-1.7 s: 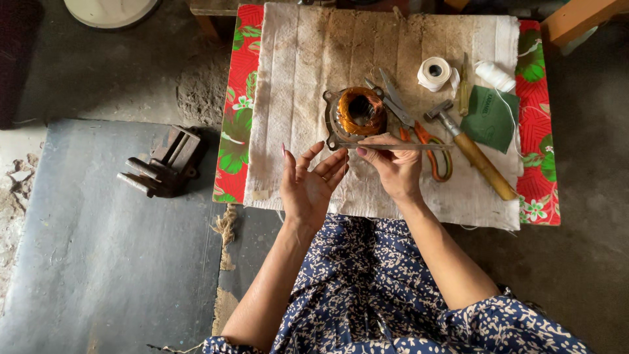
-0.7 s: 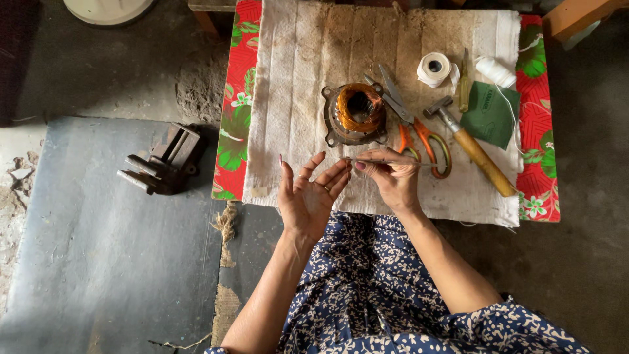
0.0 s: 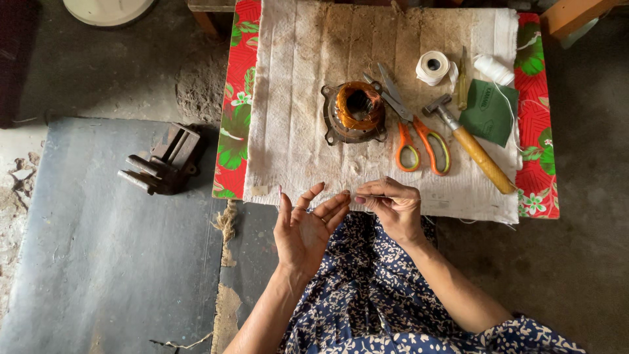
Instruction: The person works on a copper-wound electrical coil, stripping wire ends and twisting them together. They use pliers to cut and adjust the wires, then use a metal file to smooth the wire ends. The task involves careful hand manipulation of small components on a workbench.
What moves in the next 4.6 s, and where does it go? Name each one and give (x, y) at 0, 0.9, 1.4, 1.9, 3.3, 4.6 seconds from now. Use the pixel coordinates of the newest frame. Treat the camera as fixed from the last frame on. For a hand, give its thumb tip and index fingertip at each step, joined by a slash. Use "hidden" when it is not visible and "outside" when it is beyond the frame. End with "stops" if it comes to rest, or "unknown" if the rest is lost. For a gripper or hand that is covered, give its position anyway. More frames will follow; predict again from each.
flat metal file blade: (383, 197) (390, 147) (391, 155) (383, 168) (415, 158) (394, 163)
left hand: (281, 195)/(322, 187) (284, 151)/(321, 141) (283, 155)/(324, 146) (284, 168)/(324, 159) (337, 174)/(328, 167) (342, 175)/(344, 179)
right hand: (362, 198)/(361, 193) (355, 149)/(358, 142) (358, 154)/(359, 147) (358, 168)/(359, 160) (380, 168)/(384, 156) (371, 161)/(374, 159)

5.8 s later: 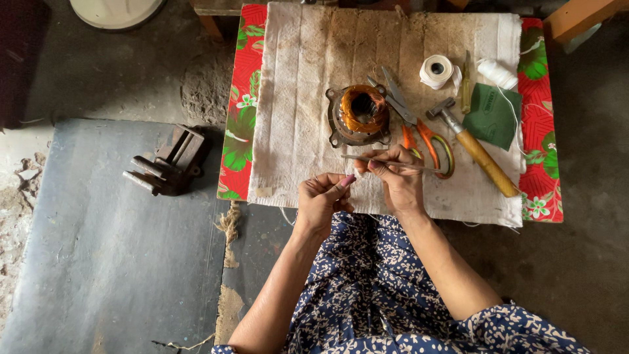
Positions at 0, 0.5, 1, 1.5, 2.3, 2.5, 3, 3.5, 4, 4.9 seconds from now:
flat metal file blade: (393, 163) (393, 159) (398, 159) (398, 158) (398, 164) (396, 170) (403, 198) (400, 158) stops
left hand: (347, 178)/(350, 181) (348, 179)/(350, 182) (331, 170)/(341, 142) (328, 178)/(348, 145) (331, 181)/(350, 150) (331, 189)/(349, 157) (324, 208)/(342, 181) (322, 177)/(346, 142) (328, 177)/(352, 145) (334, 179)/(354, 146)
right hand: (372, 163)/(376, 161) (374, 160)/(380, 158) (375, 156)/(381, 158) (374, 157)/(381, 157) (373, 162)/(380, 161) (373, 169)/(379, 168) (378, 198)/(382, 196) (377, 157)/(384, 157) stops

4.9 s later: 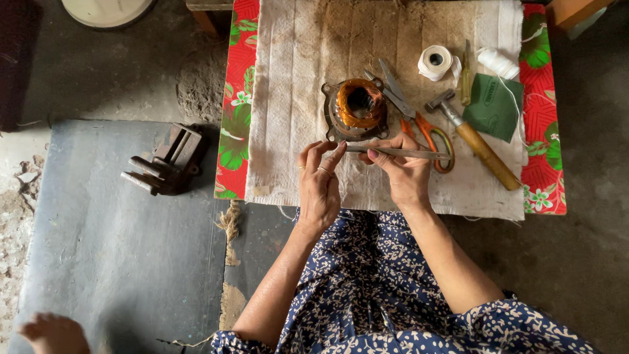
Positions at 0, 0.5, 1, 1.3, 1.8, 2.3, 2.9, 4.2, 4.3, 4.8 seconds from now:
flat metal file blade: (398, 152) (397, 157) (398, 178) (405, 196) (394, 157) (395, 155) (397, 158) (406, 193) (408, 202) (404, 158)
left hand: (328, 178)/(347, 144) (329, 183)/(348, 149) (333, 201)/(350, 172) (322, 217)/(336, 183) (321, 181)/(337, 146) (328, 177)/(345, 145) (331, 184)/(349, 147) (338, 218)/(354, 184) (336, 226)/(352, 193) (333, 175)/(337, 145)
right hand: (371, 152)/(379, 151) (372, 157)/(381, 158) (373, 177)/(377, 177) (379, 199)/(384, 197) (369, 158)/(376, 158) (370, 155)/(376, 154) (372, 156)/(378, 158) (380, 193)/(381, 191) (381, 202)/(383, 201) (380, 157)/(384, 159)

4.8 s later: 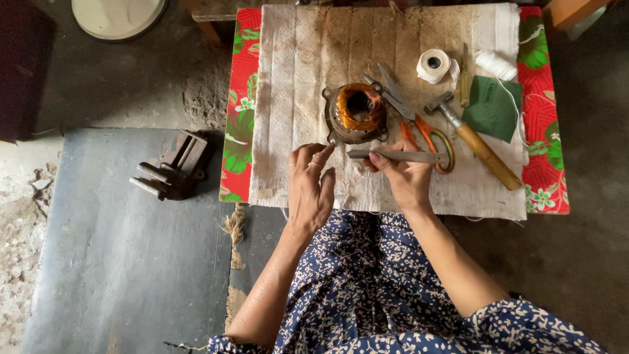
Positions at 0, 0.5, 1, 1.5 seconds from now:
flat metal file blade: (398, 155) (395, 159) (378, 183) (379, 183)
left hand: (327, 173)/(331, 143) (344, 188)/(331, 167) (320, 175)/(326, 182) (320, 183)/(328, 187)
right hand: (374, 154)/(378, 156) (373, 157)/(378, 159) (369, 184)/(364, 174) (371, 175)/(378, 157)

